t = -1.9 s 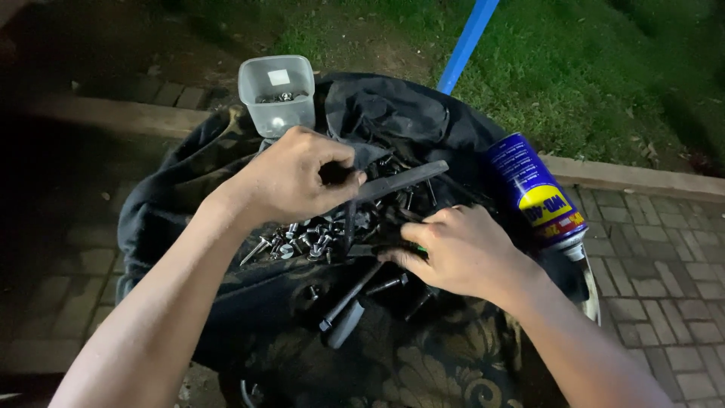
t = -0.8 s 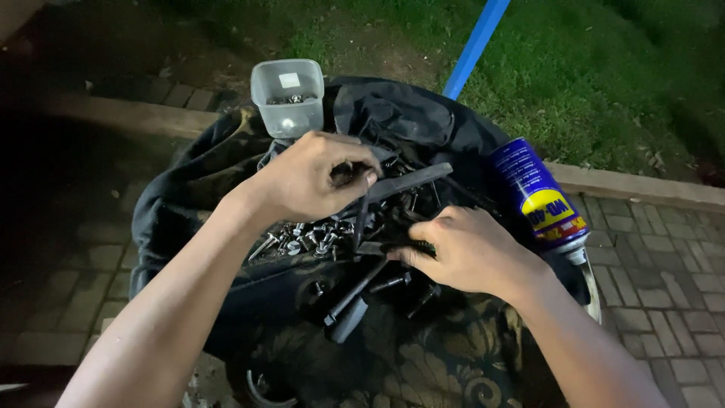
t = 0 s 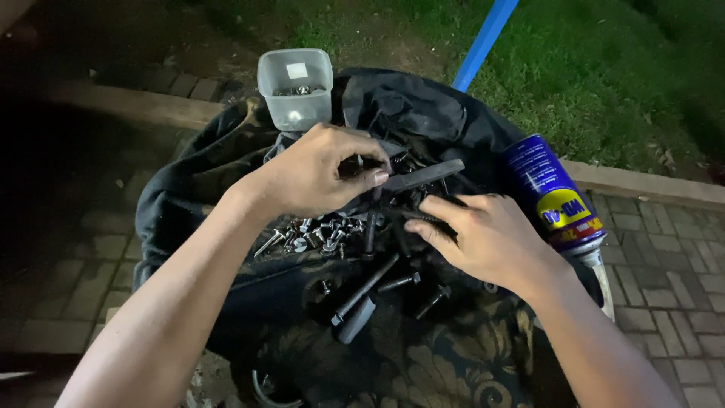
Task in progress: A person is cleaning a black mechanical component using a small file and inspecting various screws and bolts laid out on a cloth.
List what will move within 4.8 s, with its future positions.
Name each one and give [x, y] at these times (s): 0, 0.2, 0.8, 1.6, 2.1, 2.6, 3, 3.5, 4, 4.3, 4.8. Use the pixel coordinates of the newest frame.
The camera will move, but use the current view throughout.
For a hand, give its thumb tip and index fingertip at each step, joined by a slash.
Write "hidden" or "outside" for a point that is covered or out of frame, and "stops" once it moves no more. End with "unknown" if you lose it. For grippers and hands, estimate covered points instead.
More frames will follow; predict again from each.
small dark file with green-marked handle: [424, 218] [425, 211] [420, 232] [419, 243] [419, 242] [420, 246] [427, 241] [427, 242] [423, 239] [421, 239] [418, 245]
right hand: [413, 227]/[429, 223] [415, 216]/[426, 215] [411, 235]/[418, 231] [417, 242]/[429, 244] [416, 244]/[426, 246] [415, 252]/[417, 248] [418, 244]/[422, 237] [413, 243]/[437, 248] [415, 237]/[438, 250] [415, 237]/[438, 249] [408, 244]/[432, 254]

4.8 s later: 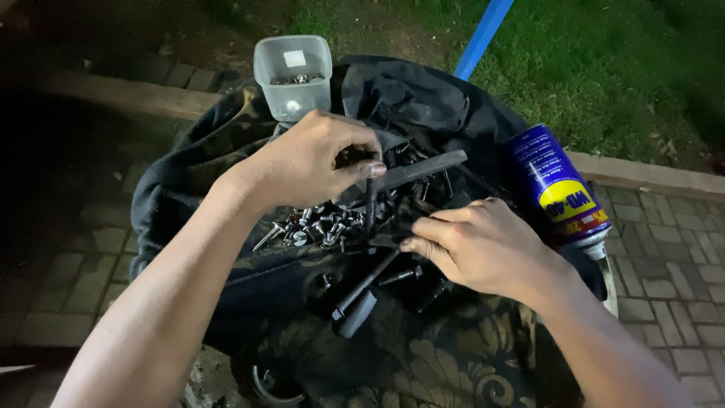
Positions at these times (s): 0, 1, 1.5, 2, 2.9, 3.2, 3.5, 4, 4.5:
right hand: [409, 238]/[434, 248] [414, 233]/[434, 237] [415, 234]/[435, 242] [415, 233]/[442, 244] [412, 238]/[434, 244] [414, 236]/[434, 243] [416, 238]/[429, 240] [424, 233]/[438, 235] [414, 239]/[425, 241]

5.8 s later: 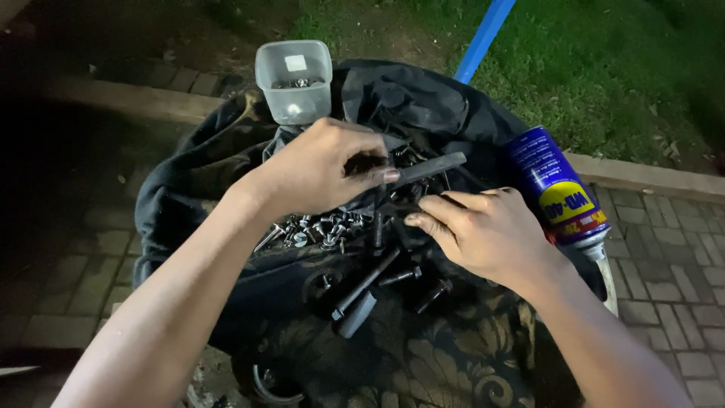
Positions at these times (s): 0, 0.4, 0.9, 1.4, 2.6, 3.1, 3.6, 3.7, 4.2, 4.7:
long black bolt: [379, 211] [380, 211] [380, 209] [380, 208] [381, 205] [379, 206] [378, 206] [377, 207] [367, 196] [368, 203]
small dark file with green-marked handle: [423, 211] [427, 205] [418, 231] [420, 208] [426, 211] [430, 212] [433, 211] [435, 213] [440, 189] [431, 200]
left hand: [390, 174]/[383, 175] [385, 165]/[390, 171] [382, 168]/[387, 170] [389, 169]/[377, 174] [383, 169]/[368, 172] [384, 160]/[378, 170] [380, 164]/[391, 167] [379, 160]/[394, 164] [364, 153]/[383, 156] [370, 154]/[382, 159]
right hand: [415, 216]/[425, 212] [416, 211]/[431, 208] [414, 232]/[426, 232] [409, 217]/[421, 209] [419, 219]/[425, 206] [428, 222]/[436, 211] [435, 218]/[432, 211] [443, 222]/[432, 211] [445, 200]/[421, 173] [445, 215]/[427, 198]

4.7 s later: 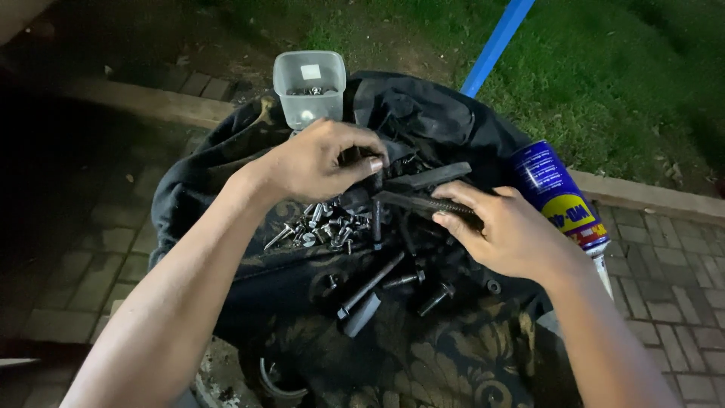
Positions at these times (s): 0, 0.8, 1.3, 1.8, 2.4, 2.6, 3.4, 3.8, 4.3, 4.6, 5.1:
small dark file with green-marked handle: [437, 206] [427, 209] [431, 211] [421, 207] [420, 210] [425, 228] [427, 220] [431, 225] [436, 233] [437, 207] [433, 205]
left hand: [381, 160]/[392, 165] [381, 162]/[395, 167] [385, 167]/[397, 164] [388, 163]/[384, 174] [387, 164]/[374, 176] [388, 165]/[374, 177] [393, 172]/[367, 176] [392, 172]/[365, 175] [391, 172]/[364, 177] [389, 171]/[383, 174] [388, 163]/[388, 173]
right hand: [451, 221]/[433, 204] [436, 222]/[412, 200] [438, 227]/[418, 212] [435, 224]/[414, 203] [437, 222]/[412, 205] [434, 234]/[413, 229] [440, 232]/[414, 212] [447, 234]/[419, 218] [442, 242]/[422, 228] [446, 220]/[428, 194] [439, 217]/[429, 195]

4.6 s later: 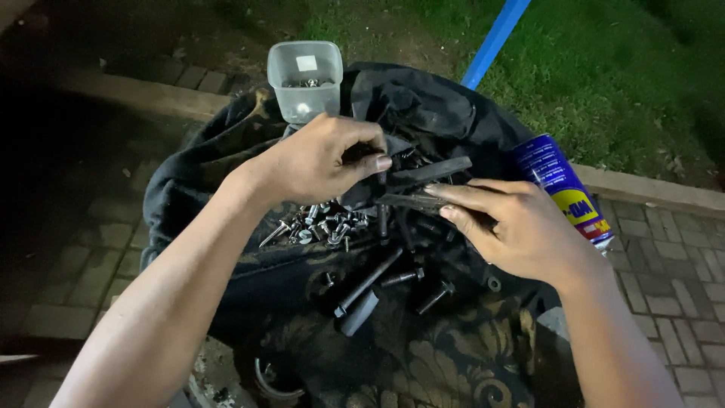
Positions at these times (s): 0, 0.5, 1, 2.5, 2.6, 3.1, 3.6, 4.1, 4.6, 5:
small dark file with green-marked handle: [437, 203] [434, 200] [436, 198] [434, 212] [433, 201] [432, 204] [434, 211] [434, 214] [433, 210] [437, 185]
left hand: [388, 166]/[382, 168] [387, 157]/[387, 167] [387, 157]/[396, 161] [388, 156]/[399, 154] [391, 156]/[403, 153] [394, 159]/[390, 161] [392, 160]/[386, 162] [392, 161]/[377, 164] [392, 162]/[381, 163] [393, 159]/[389, 163]
right hand: [447, 216]/[428, 189] [440, 213]/[429, 190] [441, 211]/[430, 188] [441, 221]/[422, 202] [440, 213]/[424, 193] [439, 218]/[420, 194] [440, 224]/[421, 202] [441, 226]/[420, 209] [440, 225]/[419, 202] [448, 197]/[429, 174]

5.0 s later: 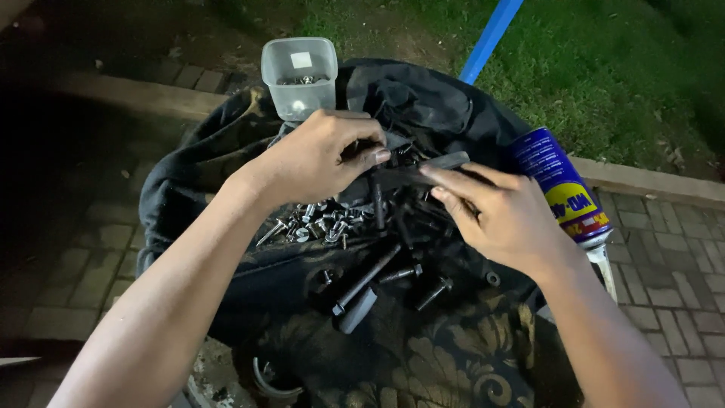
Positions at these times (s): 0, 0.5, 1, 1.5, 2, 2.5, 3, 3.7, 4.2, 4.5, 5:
right hand: [443, 193]/[424, 170] [445, 192]/[430, 167] [446, 193]/[430, 170] [449, 191]/[431, 172] [479, 184]/[426, 171] [476, 176]/[424, 168] [467, 179]/[422, 170] [474, 181]/[421, 175] [471, 187]/[422, 179] [472, 178]/[429, 175] [470, 180]/[427, 175]

